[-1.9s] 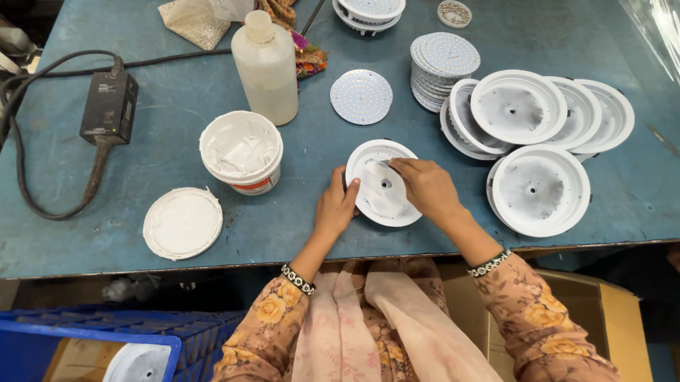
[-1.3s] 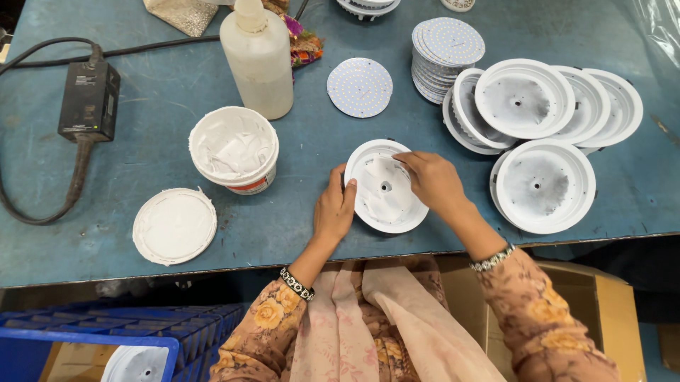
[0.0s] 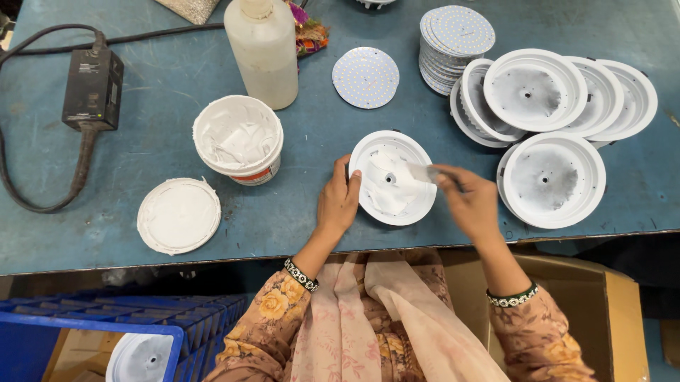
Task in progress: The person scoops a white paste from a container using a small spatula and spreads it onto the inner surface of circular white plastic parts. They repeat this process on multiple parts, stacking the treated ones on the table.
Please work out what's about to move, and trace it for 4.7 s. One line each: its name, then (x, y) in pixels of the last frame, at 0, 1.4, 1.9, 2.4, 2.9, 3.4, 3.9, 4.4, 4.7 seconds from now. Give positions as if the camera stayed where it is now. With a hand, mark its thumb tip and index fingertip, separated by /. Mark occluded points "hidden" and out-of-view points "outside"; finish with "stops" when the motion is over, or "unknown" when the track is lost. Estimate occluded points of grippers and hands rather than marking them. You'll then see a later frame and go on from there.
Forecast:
small metal spatula: (427, 174) (462, 172) (475, 198) (429, 248) (441, 257) (433, 263) (420, 268) stops
round white plastic housing: (391, 178) (404, 182) stops
round LED board with metal back: (365, 77) (383, 92) (414, 182) (450, 244) (424, 219) (448, 242) (414, 234) (392, 231) (387, 227)
left hand: (356, 172)/(351, 157) (399, 116)/(390, 68) (330, 142)/(395, 131) (385, 217)/(394, 157) (373, 189)/(383, 141) (409, 228)/(400, 161) (383, 219)/(373, 162) (360, 210)/(358, 164) (344, 201)/(358, 163)
right hand: (441, 179)/(436, 169) (476, 171)/(470, 165) (491, 205)/(485, 190) (449, 275)/(440, 262) (472, 280)/(464, 260) (465, 277)/(460, 265) (452, 285)/(445, 274) (448, 285)/(440, 279) (448, 289)/(438, 282)

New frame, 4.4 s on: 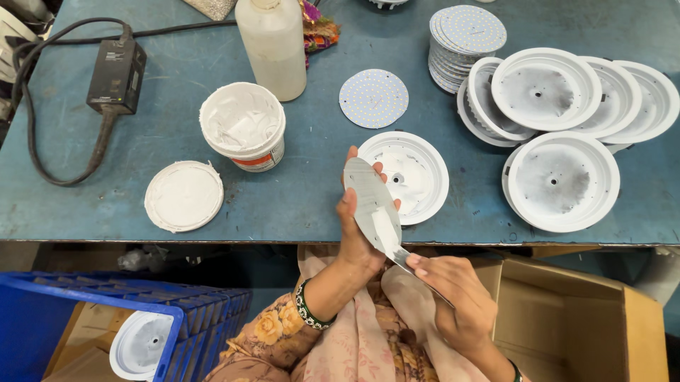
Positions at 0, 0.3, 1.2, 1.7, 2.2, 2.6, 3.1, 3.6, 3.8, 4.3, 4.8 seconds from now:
small metal spatula: (404, 259) (403, 256) (236, 93) (250, 95) (266, 97) (277, 155) (289, 162) (300, 162) (310, 150) (293, 144) (302, 167)
round LED board with metal back: (372, 207) (370, 206) (272, 230) (267, 215) (284, 204) (282, 195) (291, 196) (292, 193) (290, 193) (289, 193) (299, 201)
left hand: (349, 192)/(355, 153) (335, 185)/(355, 153) (216, 218)/(260, 180) (214, 204)/(259, 168) (226, 192)/(274, 161) (224, 186)/(276, 156) (243, 190)/(282, 159) (236, 187)/(287, 160) (234, 185)/(289, 155) (234, 183)/(287, 153) (255, 197)/(299, 164)
right hand: (434, 272)/(423, 264) (435, 277)/(422, 267) (252, 97)/(234, 95) (265, 125)/(249, 129) (281, 97)/(262, 88) (312, 156)/(281, 148) (307, 168)/(291, 156) (317, 162)/(309, 152) (317, 149)/(312, 143) (299, 138)/(294, 135) (326, 189)/(310, 172)

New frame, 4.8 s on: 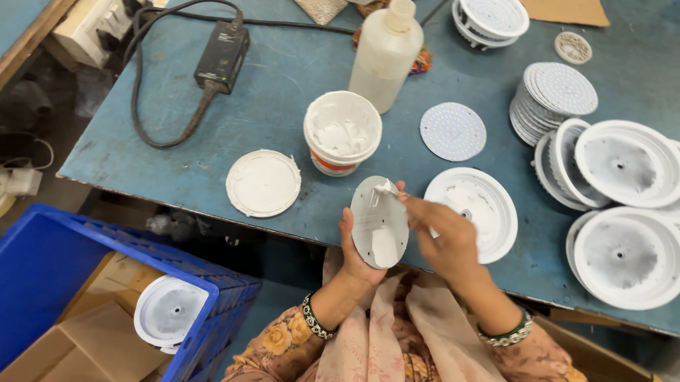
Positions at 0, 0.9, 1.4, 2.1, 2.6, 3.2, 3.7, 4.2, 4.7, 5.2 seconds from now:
small metal spatula: (395, 192) (448, 230) (452, 226) (427, 234) (414, 240) (426, 277) (423, 239) (452, 239) (441, 243) (440, 271)
round LED board with metal back: (379, 222) (410, 242) (421, 244) (410, 237) (404, 233) (409, 234) (412, 238) (417, 241) (416, 237) (417, 228)
left hand: (342, 209)/(384, 185) (391, 250)/(415, 197) (419, 277)/(422, 202) (391, 235)/(411, 196) (372, 218)/(403, 198) (377, 206)/(417, 199) (384, 212)/(425, 201) (383, 212)/(427, 193) (393, 208)/(428, 190) (399, 207)/(416, 178)
right hand: (414, 218)/(404, 199) (457, 235)/(454, 221) (465, 229)/(459, 216) (437, 251)/(437, 235) (436, 262)/(428, 245) (454, 295)/(446, 284) (452, 260)/(442, 244) (479, 259)/(474, 245) (462, 265)/(455, 252) (474, 287)/(464, 269)

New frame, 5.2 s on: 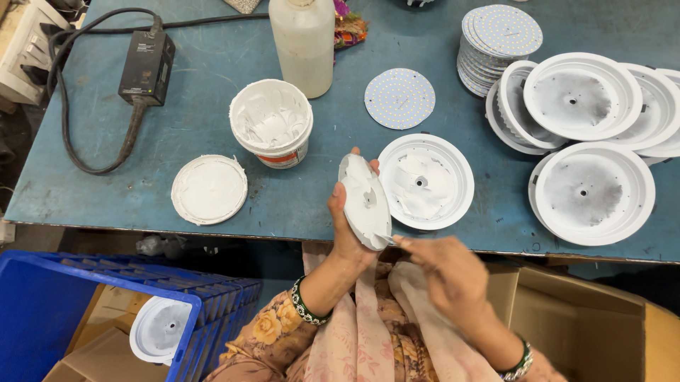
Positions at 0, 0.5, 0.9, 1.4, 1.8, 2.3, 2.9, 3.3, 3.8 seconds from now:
small metal spatula: (391, 241) (389, 208) (427, 222) (496, 213) (535, 211) (517, 193) (511, 195) (508, 208) (672, 232)
round white plastic housing: (424, 181) (424, 181) (424, 181) (424, 181) (424, 181) (427, 135) (406, 28) (400, 25) (400, 25)
round LED board with metal back: (365, 202) (373, 206) (368, 203) (398, 168) (435, 174) (428, 136) (406, 29) (399, 27) (399, 27)
round white plastic housing: (594, 194) (594, 194) (594, 194) (594, 194) (594, 194) (594, 194) (594, 194) (594, 194) (592, 178)
left hand: (337, 185)/(360, 152) (338, 186)/(376, 154) (325, 176)/(377, 152) (392, 155)/(415, 119) (454, 193)/(449, 131) (388, 127)/(386, 121) (396, 36)/(370, 42) (518, 121)/(499, 122) (551, 160)/(536, 149)
right hand: (429, 250)/(411, 235) (421, 227)/(407, 212) (452, 237)/(442, 224) (515, 217)/(509, 206) (557, 218)/(552, 208) (533, 196)/(535, 190) (528, 193)/(521, 185) (530, 202)/(523, 196) outside

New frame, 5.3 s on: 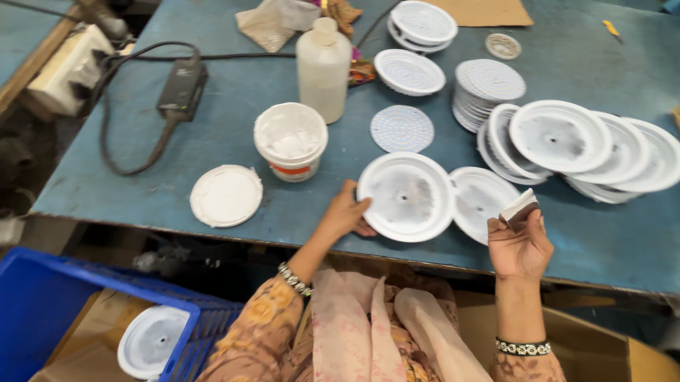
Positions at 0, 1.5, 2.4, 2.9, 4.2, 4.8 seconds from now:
small metal spatula: (520, 210) (327, 108) (422, 181) (405, 187) (408, 179) (398, 180)
left hand: (370, 200)/(362, 191) (378, 203)/(377, 195) (376, 167)/(378, 167) (390, 174)/(392, 171) (387, 172)/(391, 169) (383, 168)/(389, 166)
right hand: (538, 213)/(533, 206) (336, 108)/(330, 101) (437, 189)/(430, 178) (422, 200)/(409, 186) (424, 190)/(417, 181) (411, 194)/(398, 182)

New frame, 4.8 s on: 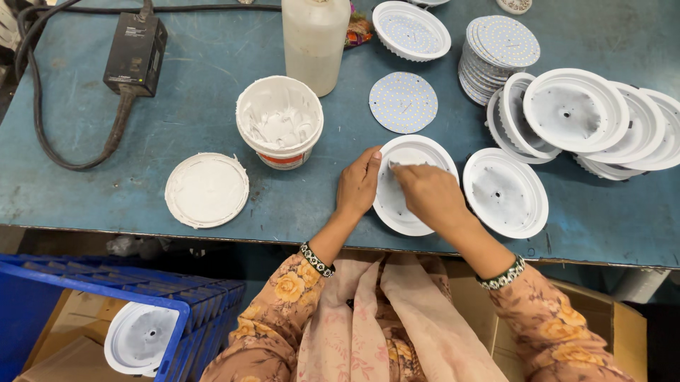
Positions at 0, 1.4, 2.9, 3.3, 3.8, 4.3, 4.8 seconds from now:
small metal spatula: (394, 167) (423, 206) (420, 172) (430, 202) (399, 161) (399, 206) (405, 164)
right hand: (409, 183)/(395, 169) (440, 225)/(424, 211) (437, 181)/(426, 172) (452, 216)/(433, 203) (411, 168)/(401, 158) (422, 227)/(398, 213) (422, 174)/(408, 164)

